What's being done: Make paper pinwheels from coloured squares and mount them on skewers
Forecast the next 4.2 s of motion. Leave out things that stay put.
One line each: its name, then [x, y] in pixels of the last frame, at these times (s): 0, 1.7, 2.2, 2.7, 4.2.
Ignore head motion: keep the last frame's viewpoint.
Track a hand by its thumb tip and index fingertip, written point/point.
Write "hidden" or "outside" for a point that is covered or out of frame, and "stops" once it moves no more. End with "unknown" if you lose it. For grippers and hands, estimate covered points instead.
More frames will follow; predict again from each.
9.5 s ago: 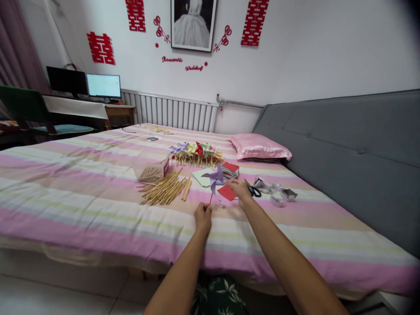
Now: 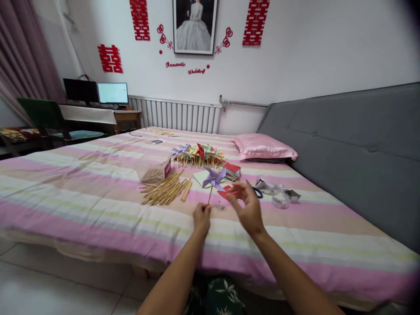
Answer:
purple paper pinwheel on a skewer: hidden [188, 148] [188, 148] [198, 146] [198, 146]
right hand: [228, 197]/[232, 186] [237, 176]/[238, 178] [237, 176]/[237, 178] [237, 177]/[238, 178] [234, 185]/[230, 187]

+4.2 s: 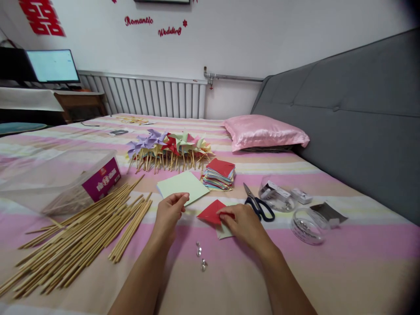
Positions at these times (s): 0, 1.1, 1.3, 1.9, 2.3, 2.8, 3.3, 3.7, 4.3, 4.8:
red paper square with diagonal cuts: [214, 214] [214, 193] [212, 195] [209, 203] [204, 211] [203, 214] [206, 222] [208, 224] [212, 222] [213, 222]
left hand: [192, 193]/[189, 197] [207, 197]/[204, 195] [206, 197]/[203, 198] [182, 185]/[208, 198] [202, 201]/[204, 197] [203, 202]/[205, 202] [207, 209]/[211, 210] [211, 211]/[214, 215] [217, 219]/[220, 213] [217, 223]/[219, 213]
right hand: [224, 214]/[216, 217] [225, 194]/[224, 191] [223, 195]/[222, 191] [226, 201]/[219, 199] [228, 209]/[215, 211] [224, 221]/[215, 217] [219, 232]/[216, 232] [216, 226]/[217, 229] [219, 222]/[222, 229] [219, 221]/[223, 228]

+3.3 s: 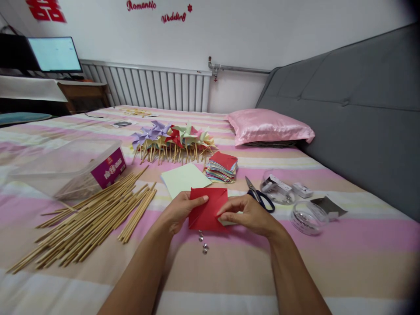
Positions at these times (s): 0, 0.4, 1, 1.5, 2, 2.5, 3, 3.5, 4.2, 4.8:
red paper square with diagonal cuts: [208, 209] [210, 211] [214, 209] [215, 209] [212, 206] [212, 199] [214, 199] [213, 202] [213, 202] [209, 199]
left hand: [210, 197]/[213, 199] [214, 199]/[216, 203] [219, 206]/[221, 202] [219, 210]/[221, 202] [219, 206]/[217, 198] [217, 198]/[215, 191] [218, 199]/[216, 192] [216, 194]/[216, 193] [216, 196]/[216, 191] [213, 194]/[209, 188]
right hand: [221, 218]/[218, 218] [218, 213]/[219, 216] [220, 209]/[223, 216] [221, 209]/[224, 216] [218, 206]/[221, 208] [221, 196]/[222, 183] [221, 197]/[222, 187] [220, 199]/[222, 185] [221, 198]/[218, 189] [222, 194]/[222, 177]

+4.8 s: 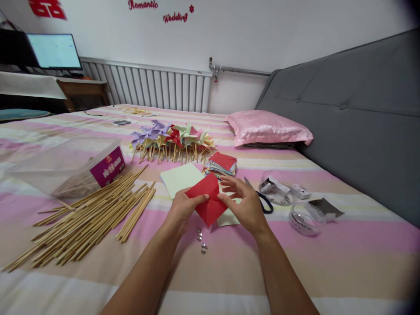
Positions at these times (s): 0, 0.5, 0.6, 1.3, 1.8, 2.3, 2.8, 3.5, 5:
red paper square with diagonal cuts: [209, 199] [202, 192] [201, 192] [204, 190] [205, 189] [206, 189] [207, 189] [205, 189] [214, 207]
left hand: [212, 194]/[209, 188] [200, 188]/[198, 184] [200, 189]/[199, 184] [207, 189]/[202, 186] [209, 189]/[204, 185] [210, 189]/[206, 185] [211, 190]/[207, 185] [208, 187]/[204, 184] [217, 198]/[218, 202]
right hand: [221, 194]/[221, 177] [218, 207]/[210, 198] [218, 207]/[208, 197] [213, 199]/[212, 202] [212, 192]/[215, 198] [212, 191]/[219, 199] [213, 191]/[220, 199] [212, 191]/[224, 180] [218, 202]/[221, 186]

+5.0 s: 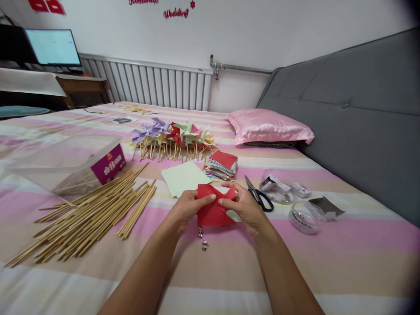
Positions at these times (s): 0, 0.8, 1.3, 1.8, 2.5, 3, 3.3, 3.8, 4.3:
red paper square with diagonal cuts: [215, 205] [215, 207] [215, 209] [202, 189] [202, 189] [204, 186] [206, 185] [210, 185] [211, 185]
left hand: [218, 195]/[219, 200] [218, 198]/[218, 201] [219, 204]/[219, 203] [202, 185]/[199, 183] [203, 186]/[201, 185] [206, 183]/[203, 186] [208, 184]/[207, 185] [214, 186]/[211, 187] [215, 186]/[213, 188]
right hand: [219, 199]/[222, 184] [218, 203]/[220, 187] [218, 203]/[220, 187] [224, 188]/[225, 184] [208, 206]/[204, 201] [208, 193]/[208, 197] [210, 189]/[211, 194] [213, 187]/[214, 194] [215, 187]/[215, 195]

